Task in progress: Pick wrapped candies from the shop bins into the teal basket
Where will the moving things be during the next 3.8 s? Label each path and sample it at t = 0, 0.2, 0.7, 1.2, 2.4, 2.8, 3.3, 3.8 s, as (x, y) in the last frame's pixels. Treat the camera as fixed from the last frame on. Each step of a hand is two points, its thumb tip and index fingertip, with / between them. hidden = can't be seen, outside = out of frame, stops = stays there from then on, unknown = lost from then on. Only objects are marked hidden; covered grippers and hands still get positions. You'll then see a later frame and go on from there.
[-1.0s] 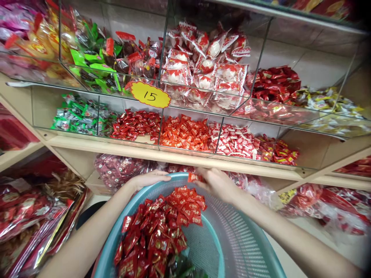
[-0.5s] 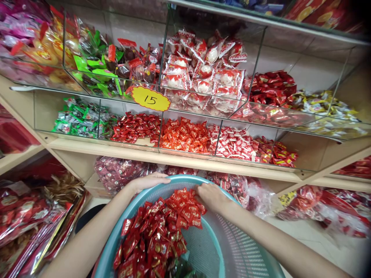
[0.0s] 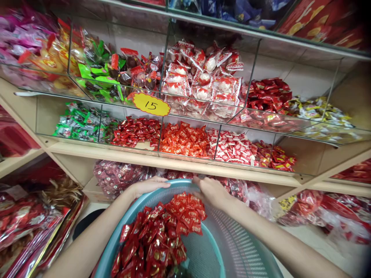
teal plastic basket: (187, 240) (187, 241) (187, 241) (188, 245) (187, 233) (186, 232) (185, 235) (187, 242)
right hand: (195, 190)/(195, 184) (194, 156)/(194, 154) (188, 149)/(184, 149) (200, 158)/(199, 160) (197, 159)/(197, 163) (182, 147)/(185, 151) (187, 145)/(189, 149) (200, 198)/(202, 204)

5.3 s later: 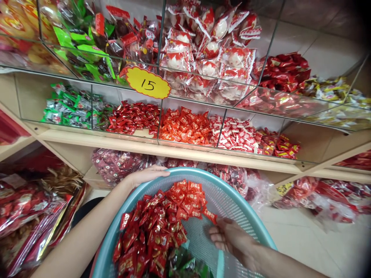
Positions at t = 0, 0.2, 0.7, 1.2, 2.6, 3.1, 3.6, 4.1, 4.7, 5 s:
orange-red wrapped candy: (210, 216) (208, 217) (209, 220) (202, 212) hidden hidden hidden hidden hidden hidden
orange-red wrapped candy: hidden hidden hidden hidden hidden (204, 181) (198, 208) hidden hidden hidden
right hand: (215, 218)/(215, 221) (213, 219)/(213, 223) (216, 222)/(212, 230) (208, 213)/(202, 217) (195, 144)/(197, 134) (206, 185)/(209, 182) (201, 212)/(201, 209) (196, 193)/(197, 191) (193, 223)/(188, 220) (191, 221)/(188, 223)

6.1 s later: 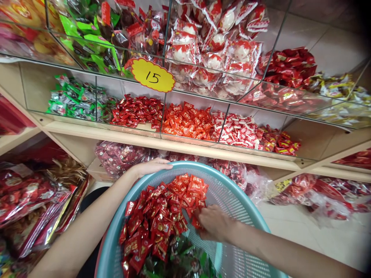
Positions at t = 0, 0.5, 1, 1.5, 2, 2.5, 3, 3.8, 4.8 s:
teal plastic basket: (189, 228) (189, 227) (188, 221) (189, 217) (190, 217) (189, 223) (188, 224) (188, 223) (187, 217)
orange-red wrapped candy: hidden hidden hidden hidden hidden (190, 166) (193, 214) hidden hidden
right hand: (201, 233)/(206, 228) (194, 221)/(197, 221) (189, 215)/(194, 217) (186, 128)/(189, 125) (184, 131)/(190, 127) (197, 170)/(198, 169) (198, 219)/(199, 215) (191, 212)/(192, 207) (184, 125)/(190, 121)

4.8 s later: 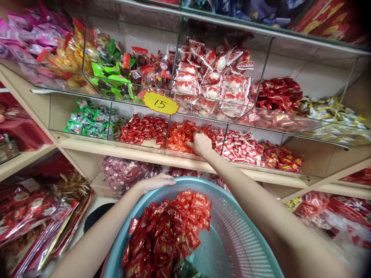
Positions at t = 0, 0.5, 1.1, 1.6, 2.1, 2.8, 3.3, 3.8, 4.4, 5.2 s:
teal plastic basket: (192, 239) (196, 244) (195, 246) (194, 241) (193, 238) (194, 243) (195, 240) (194, 234) (194, 230) (191, 220)
right hand: (188, 142)/(194, 138) (195, 146)/(200, 143) (188, 200)/(189, 195) (179, 206)/(180, 195) (194, 142)/(198, 145) (192, 145)/(198, 146) (190, 143)/(197, 145) (192, 143)/(199, 145) (191, 195)/(191, 190) (187, 141)/(182, 137)

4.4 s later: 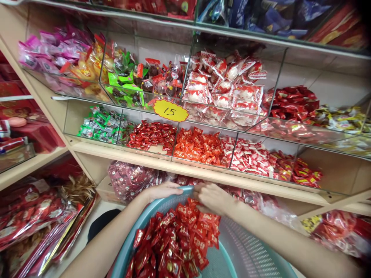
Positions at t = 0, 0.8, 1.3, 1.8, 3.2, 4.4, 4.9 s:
teal plastic basket: (202, 247) (199, 235) (201, 244) (202, 261) (202, 248) (201, 256) (202, 242)
orange-red wrapped candy: hidden (195, 137) (200, 146) (213, 231) hidden hidden hidden
right hand: (198, 206)/(199, 201) (195, 149)/(190, 144) (201, 150)/(201, 148) (205, 229)/(209, 234) (198, 144)/(200, 141) (198, 206)/(193, 207) (193, 202)/(194, 198)

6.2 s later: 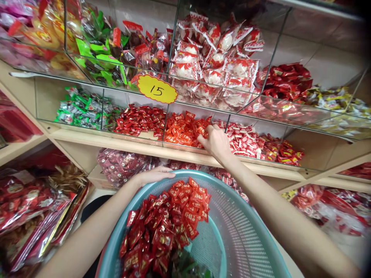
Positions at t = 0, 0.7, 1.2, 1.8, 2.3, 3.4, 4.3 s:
teal plastic basket: (192, 235) (191, 234) (191, 228) (190, 209) (188, 204) (187, 207) (190, 236)
orange-red wrapped candy: hidden hidden hidden hidden hidden (197, 128) (206, 229)
right hand: (201, 137)/(205, 134) (193, 211)/(193, 207) (193, 212)/(191, 205) (222, 179)/(217, 176) (201, 195)/(195, 197) (193, 132)/(197, 130) (212, 233)/(213, 231)

